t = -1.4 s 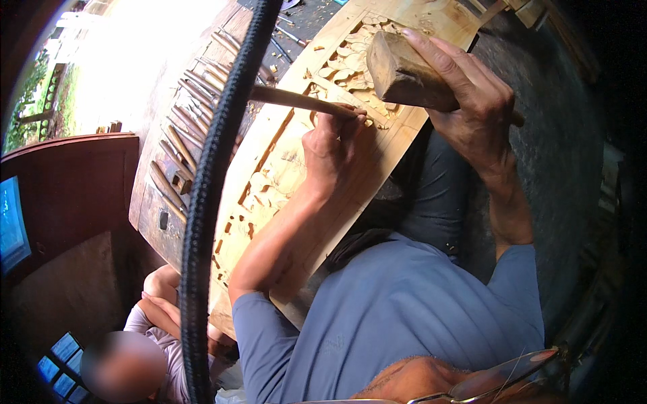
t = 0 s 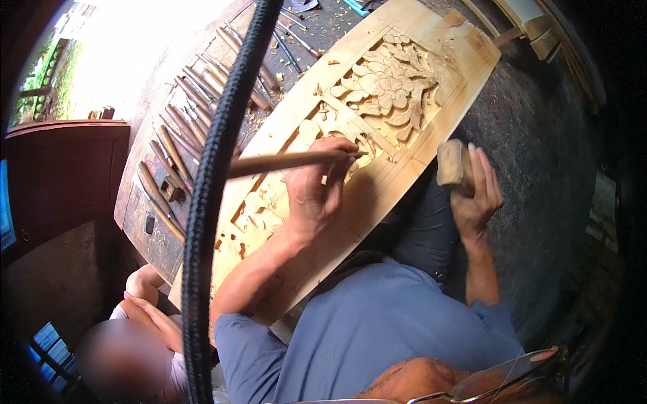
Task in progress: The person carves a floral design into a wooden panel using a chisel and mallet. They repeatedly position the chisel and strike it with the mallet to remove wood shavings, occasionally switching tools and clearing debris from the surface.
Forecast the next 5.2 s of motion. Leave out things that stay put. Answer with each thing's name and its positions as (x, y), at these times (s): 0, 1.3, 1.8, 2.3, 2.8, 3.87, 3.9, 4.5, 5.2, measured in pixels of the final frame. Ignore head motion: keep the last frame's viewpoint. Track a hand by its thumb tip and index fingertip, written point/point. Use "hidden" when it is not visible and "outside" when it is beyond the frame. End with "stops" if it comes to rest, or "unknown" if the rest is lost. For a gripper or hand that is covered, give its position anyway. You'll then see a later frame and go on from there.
wooden mallet: (457, 169) (464, 158) (558, 114) (504, 155) (503, 159) (533, 186) (529, 180) (467, 118) (484, 157)
wood-handled chisel with flared blade: (293, 161) (404, 136) (411, 139) (308, 125) (343, 125) (336, 107) (314, 98) (298, 96) (318, 124)
left hand: (344, 158)/(347, 149) (367, 160)/(383, 143) (381, 156)/(388, 145) (356, 137)/(353, 127) (365, 151)/(369, 141) (359, 130)/(359, 121) (354, 125)/(352, 115) (331, 113)/(331, 104) (361, 143)/(358, 133)
right hand: (460, 168)/(475, 144) (457, 170)/(484, 135) (541, 126)/(573, 89) (513, 159)/(526, 120) (509, 157)/(534, 123) (521, 173)/(572, 153) (515, 172)/(567, 148) (463, 133)/(478, 83) (473, 165)/(501, 125)

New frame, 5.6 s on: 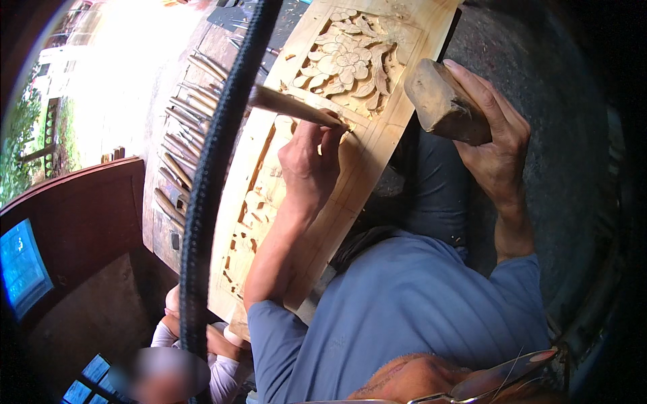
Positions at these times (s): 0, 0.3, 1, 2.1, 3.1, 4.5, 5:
wooden mallet: (448, 104) (509, 50) (464, 83) (400, 44) (454, 176) (387, 57) (387, 57)
wood-handled chisel with flared blade: (301, 110) (352, 105) (298, 93) hidden (201, 182) (414, 183) (413, 174)
left hand: (336, 125)/(333, 117) (352, 126)/(348, 118) (338, 114)/(335, 101) (348, 125)/(349, 119) (233, 180)/(219, 175) (388, 180)/(399, 155) (390, 177)/(401, 144)
right hand: (449, 113)/(454, 62) (477, 54)/(518, 3) (453, 82)/(477, 34) (429, 53)/outside (456, 167)/(466, 147) (432, 123)/(428, 97) (425, 193)/(421, 171)

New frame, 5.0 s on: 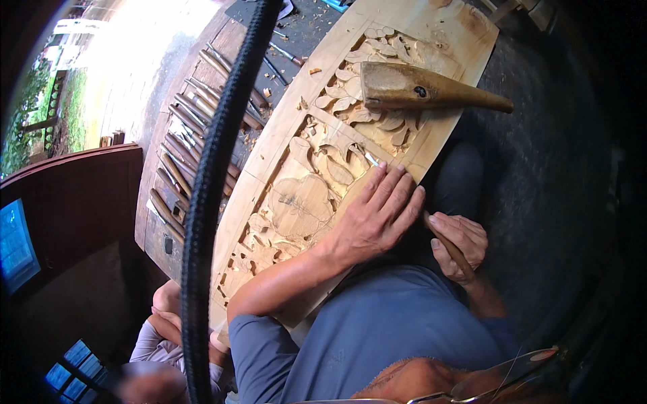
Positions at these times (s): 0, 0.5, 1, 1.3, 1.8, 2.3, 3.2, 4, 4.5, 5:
wood-handled chisel with flared blade: (429, 219) (422, 208) (423, 228) (412, 228) (407, 236) (355, 243) (402, 142) (355, 253) (335, 246) (247, 95)
left hand: (404, 218)/(421, 187) (399, 203)/(411, 171) (412, 228)/(421, 209) (364, 200)/(365, 172) (366, 228)/(372, 213) (316, 232)/(316, 220) (358, 259)/(359, 248) (340, 272)/(338, 262) (310, 235)/(314, 214) (208, 73)/(221, 65)
right hand: (437, 240)/(437, 218) (427, 221)/(425, 202) (428, 259)/(428, 237) (420, 263)/(420, 239) (413, 271)/(417, 245) (420, 199)/(421, 177) (395, 169)/(388, 151) (365, 283)/(349, 271) (343, 272)/(319, 266) (417, 97)/(429, 58)

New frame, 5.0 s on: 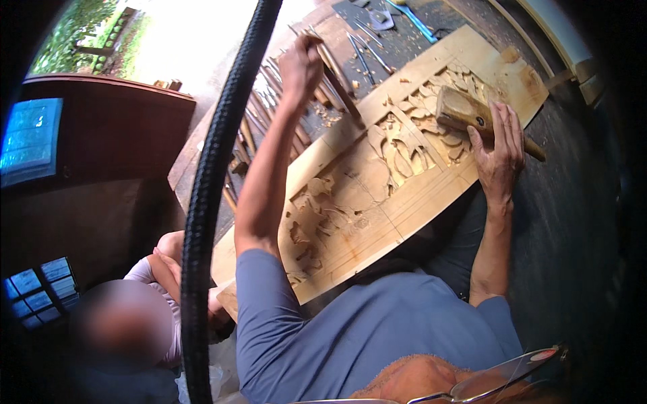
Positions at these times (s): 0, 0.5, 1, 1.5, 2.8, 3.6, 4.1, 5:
wooden mallet: (477, 119) (468, 116) (490, 114) (494, 149) (469, 160) (472, 154) (474, 157) (464, 155)
wood-handled chisel with flared blade: (334, 81) (346, 78) (338, 64) stops
wood-handled chisel with narrow blade: hidden hidden hidden hidden (347, 60) (160, 157) (184, 170) (295, 158)
left hand: (311, 49)/(321, 48) (337, 44)/(335, 38) (347, 85)/(343, 82) (276, 109)/(277, 108) (350, 55)/(348, 55) (177, 146)/(176, 142) (200, 160)/(204, 159) (350, 159)/(345, 152)
right hand: (475, 127)/(491, 99) (464, 132)/(482, 101) (483, 134)/(508, 111) (494, 160)/(474, 136) (462, 163)/(467, 138) (468, 154)/(472, 132) (467, 157)/(472, 135) (455, 160)/(466, 133)

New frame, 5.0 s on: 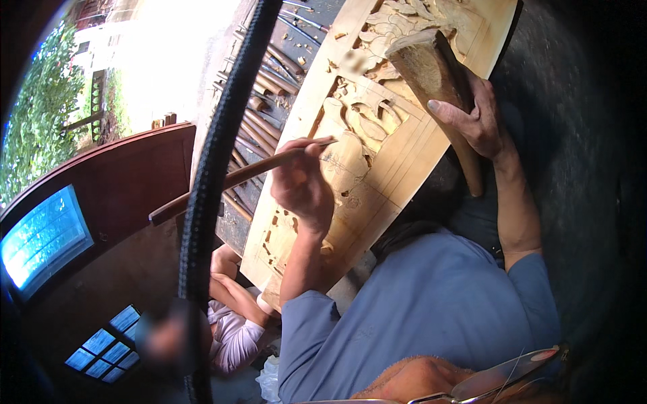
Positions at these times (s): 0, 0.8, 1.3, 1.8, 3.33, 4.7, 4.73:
wooden mallet: (442, 91) (420, 66) (247, 51) (206, 141) (169, 179) (577, 165) (574, 162)
wood-handled chisel with narrow blade: (253, 170) (276, 148) (286, 126) (279, 124) (296, 132) (452, 140) (452, 139)
left hand: (307, 147)/(301, 142) (345, 139)/(338, 137) (353, 139)/(348, 134) (345, 138)/(342, 136) (353, 140)/(349, 135) (459, 149)/(466, 129) (458, 149)/(466, 129)
right hand: (431, 102)/(435, 64) (416, 110)/(407, 40) (337, 46)/outside (311, 86)/(298, 51) (290, 86)/(300, 45) (552, 164)/(582, 152) (549, 164)/(581, 152)

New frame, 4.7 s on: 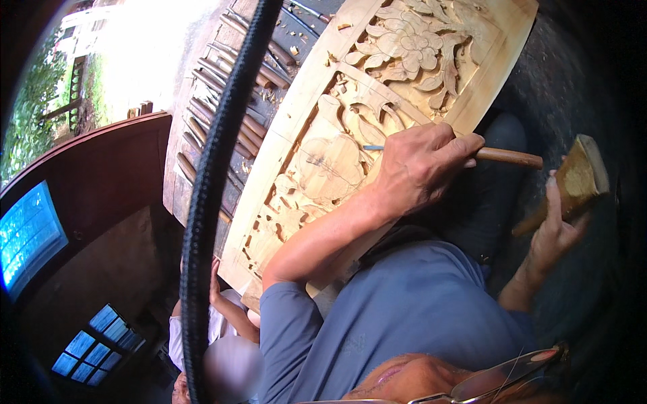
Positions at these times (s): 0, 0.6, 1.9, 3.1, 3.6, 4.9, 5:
wooden mallet: (572, 184) (564, 191) (501, 258) (541, 213) (544, 214) (508, 273) (518, 251)
wood-handled chisel with narrow blade: (460, 151) (460, 177) (438, 201) (457, 167) (436, 203) (429, 213) (429, 208)
left hand: (465, 163)/(477, 144) (468, 182)/(481, 168) (453, 205)/(434, 198) (473, 159)/(452, 160) (460, 187)/(431, 189) (452, 214)/(416, 199) (456, 208)/(420, 195)
right hand: (548, 183)/(579, 174) (537, 195)/(567, 183) (497, 240)/(530, 239) (524, 216)/(555, 210) (521, 214)/(538, 204) (498, 244)/(523, 227) (496, 243)/(524, 221)

